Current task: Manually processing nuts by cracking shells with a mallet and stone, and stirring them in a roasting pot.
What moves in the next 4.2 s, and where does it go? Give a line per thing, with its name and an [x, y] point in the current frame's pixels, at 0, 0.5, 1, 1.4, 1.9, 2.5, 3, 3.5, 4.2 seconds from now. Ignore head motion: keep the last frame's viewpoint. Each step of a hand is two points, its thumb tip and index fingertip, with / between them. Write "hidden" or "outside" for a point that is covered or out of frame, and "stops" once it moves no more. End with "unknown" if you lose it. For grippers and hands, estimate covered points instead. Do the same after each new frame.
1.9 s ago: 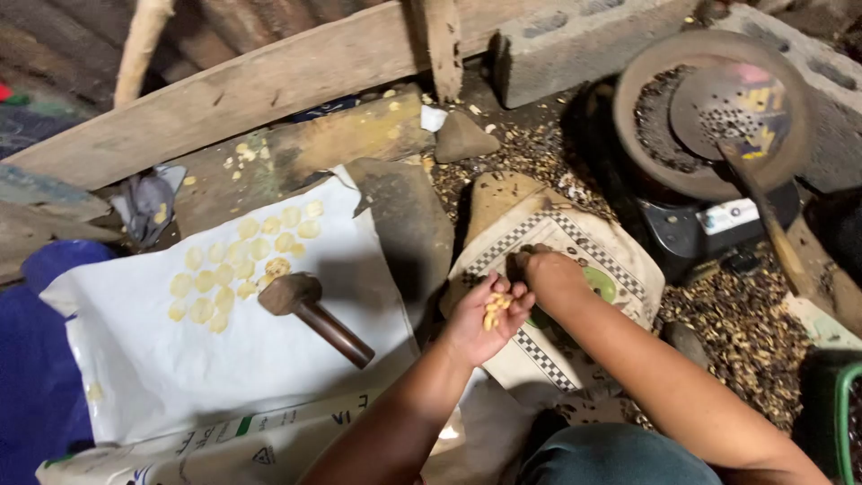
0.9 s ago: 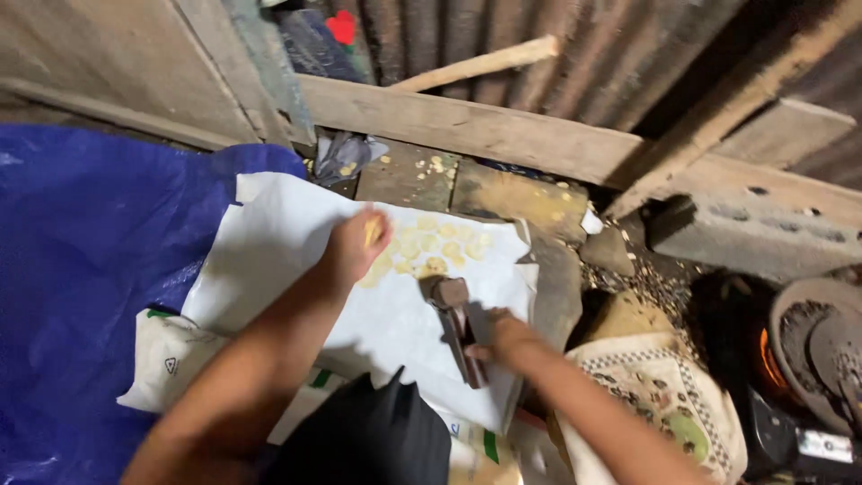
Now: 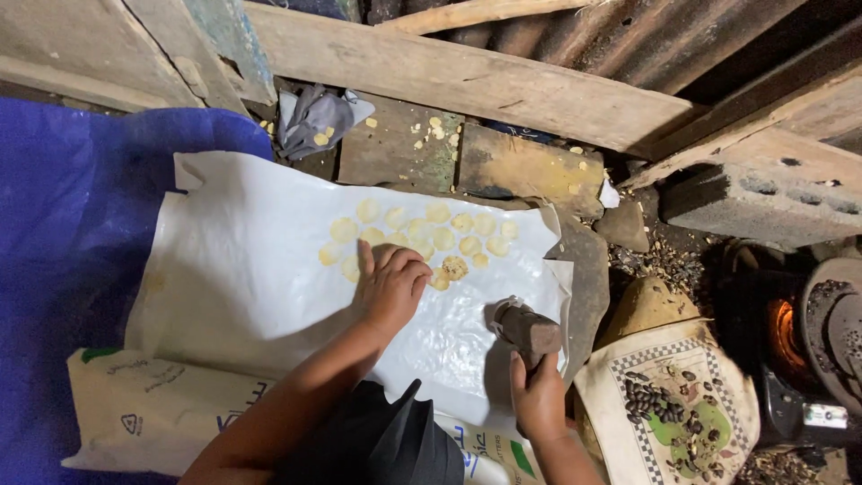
mallet with dark handle: [531, 339] [531, 342] [582, 292] [548, 274] [586, 294] [506, 290] [540, 274] [491, 297] [513, 342]
left hand: [427, 278]/[426, 276] [423, 276]/[433, 269] [484, 270]/[494, 255] [393, 253]/[389, 246] [482, 281]/[479, 274] [417, 283]/[424, 270] [455, 297]/[460, 271] [408, 289]/[401, 270] [434, 304]/[433, 288]
right hand: [517, 362]/[537, 342] [516, 363]/[538, 343] [551, 301]/[557, 318] [535, 288]/[556, 290] [559, 306]/[550, 321] [495, 312]/[519, 308] [524, 298]/[541, 310] [481, 323]/[507, 323] [484, 353]/[457, 313]

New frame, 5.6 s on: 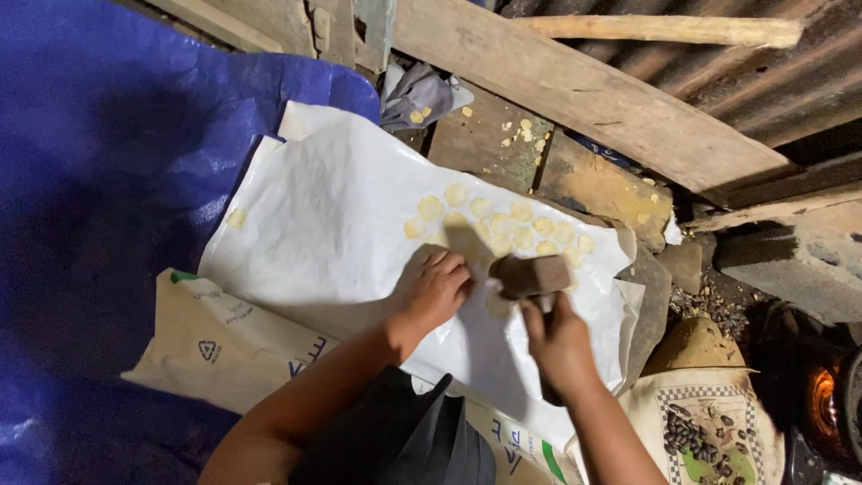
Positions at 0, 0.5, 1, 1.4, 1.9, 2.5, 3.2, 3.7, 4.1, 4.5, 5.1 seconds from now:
mallet with dark handle: [535, 282] [508, 277] [539, 260] [488, 292] [485, 298] [470, 290] [479, 295] [496, 265] [440, 238] [504, 302] [599, 360]
left hand: [466, 286]/[466, 281] [446, 282]/[447, 276] [463, 284]/[462, 270] [434, 288]/[436, 266] [426, 289]/[436, 277] [418, 272]/[426, 262] [416, 281]/[418, 277] [425, 275]/[420, 273] [387, 290]/[388, 280] [401, 248]/[409, 236] [554, 268]/[575, 263]
right hand: [525, 308]/[535, 305] [497, 301]/[518, 302] [523, 292]/[543, 299] [477, 316]/[499, 311] [476, 324]/[497, 322] [465, 314]/[486, 308] [470, 319]/[493, 318] [479, 286]/[486, 278] [438, 268]/[461, 260] [496, 327]/[516, 324] [589, 381]/[603, 389]

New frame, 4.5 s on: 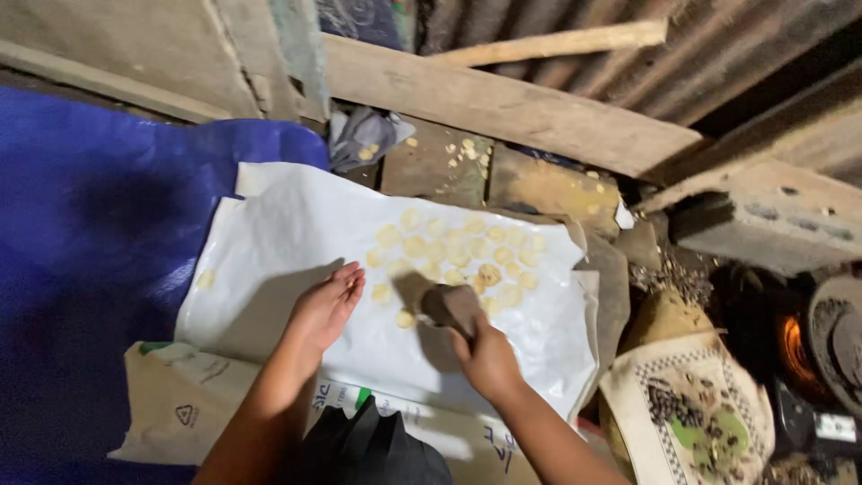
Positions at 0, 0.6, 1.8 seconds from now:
mallet with dark handle: [454, 310] [579, 333] [591, 255]
left hand: [348, 278]/[356, 265] [498, 268]/[516, 260] [471, 274]/[449, 232]
right hand: [449, 336]/[470, 329] [550, 369]/[566, 373] [556, 277]/[578, 284]

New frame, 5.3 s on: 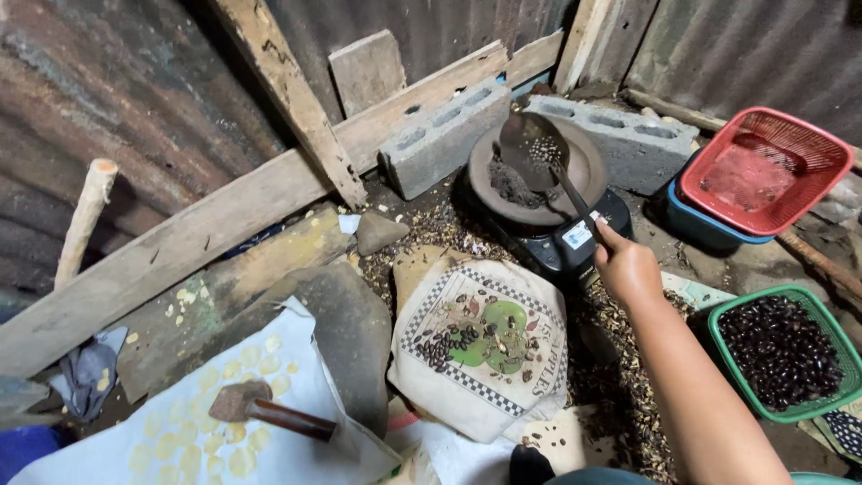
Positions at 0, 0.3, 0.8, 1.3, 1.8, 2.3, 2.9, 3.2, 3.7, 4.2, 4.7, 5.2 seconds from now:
rounded grey cracking stone: [592, 343] [592, 343] [592, 343] [590, 330] [544, 321] [523, 316] [514, 317] [505, 330] [504, 311] [517, 312] [502, 315] [507, 317]
left hand: [338, 484]/[329, 471] outside [420, 404]/[422, 399] [482, 340]/[487, 324] [488, 339]/[481, 329] [503, 332]/[496, 327] [486, 337]/[483, 327] [494, 337]/[489, 328] [476, 335]/[479, 320] [500, 319]/[495, 317] [483, 332]/[482, 324] [492, 313]/[487, 296]
right hand: [603, 253]/[598, 226] [600, 244]/[597, 222] [492, 324]/[489, 318] [588, 347]/[595, 315] [542, 329]/[549, 307] [530, 332]/[527, 304] [518, 329]/[521, 309] [514, 342]/[509, 317] [505, 321]/[508, 302] [522, 325]/[523, 300] [510, 330]/[506, 305] [515, 333]/[511, 308]

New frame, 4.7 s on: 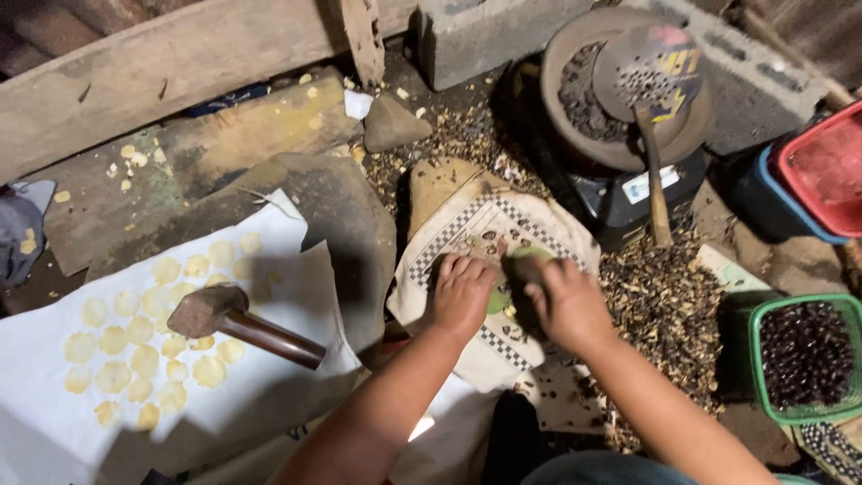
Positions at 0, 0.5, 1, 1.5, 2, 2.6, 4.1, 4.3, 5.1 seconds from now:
rounded grey cracking stone: [524, 271] [527, 273] [532, 255] [545, 260] [534, 257] [527, 265] [527, 243] [519, 257] [538, 254]
left hand: [493, 282]/[495, 274] [507, 261]/[507, 240] [487, 274]/[489, 264] [516, 268]/[521, 245] [475, 288]/[475, 266] [498, 259]/[495, 255] [445, 251]/[453, 241] [475, 268]/[477, 265] [496, 265]/[495, 249]
right hand: [530, 291]/[532, 259] [532, 294]/[533, 262] [530, 269]/[541, 245] [547, 274]/[555, 244] [534, 274]/[538, 244] [532, 284]/[536, 257] [525, 261]/[530, 235] [527, 283]/[519, 252] [543, 270]/[548, 240]

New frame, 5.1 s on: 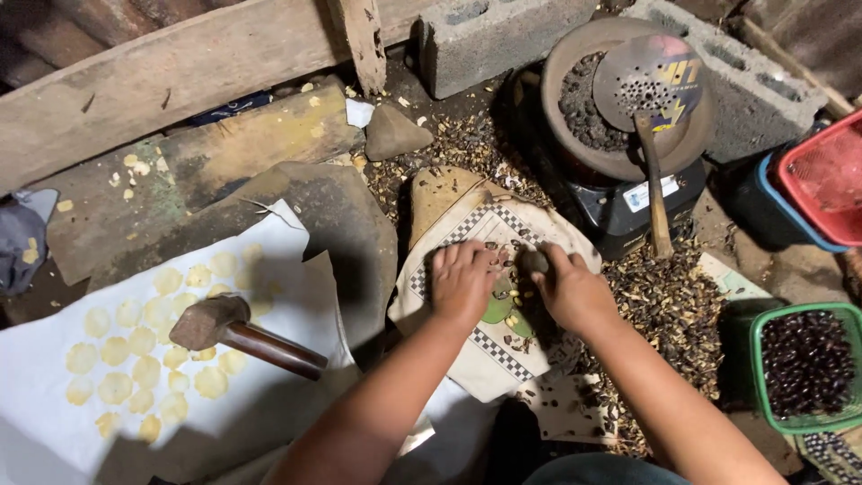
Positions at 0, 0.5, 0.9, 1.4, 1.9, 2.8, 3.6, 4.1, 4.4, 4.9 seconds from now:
rounded grey cracking stone: [533, 263] [522, 251] [490, 272] [491, 283] [446, 273] [549, 253] [562, 252] stops
left hand: [493, 274]/[491, 258] [483, 302]/[491, 278] [480, 335]/[433, 274] [480, 333]/[434, 271] [477, 335]/[430, 272] [430, 298]/[430, 271] [446, 259]/[451, 258] [469, 283]/[469, 279] [474, 282]/[484, 287] [479, 312]/[502, 323]
right hand: [538, 279]/[544, 249] [522, 265]/[527, 242] [497, 289]/[502, 255] [493, 296]/[508, 282] [457, 294]/[451, 264] [543, 282]/[535, 240] [513, 279]/[511, 260] [528, 309]/[526, 299] [524, 326]/[521, 317] [501, 348]/[493, 335]

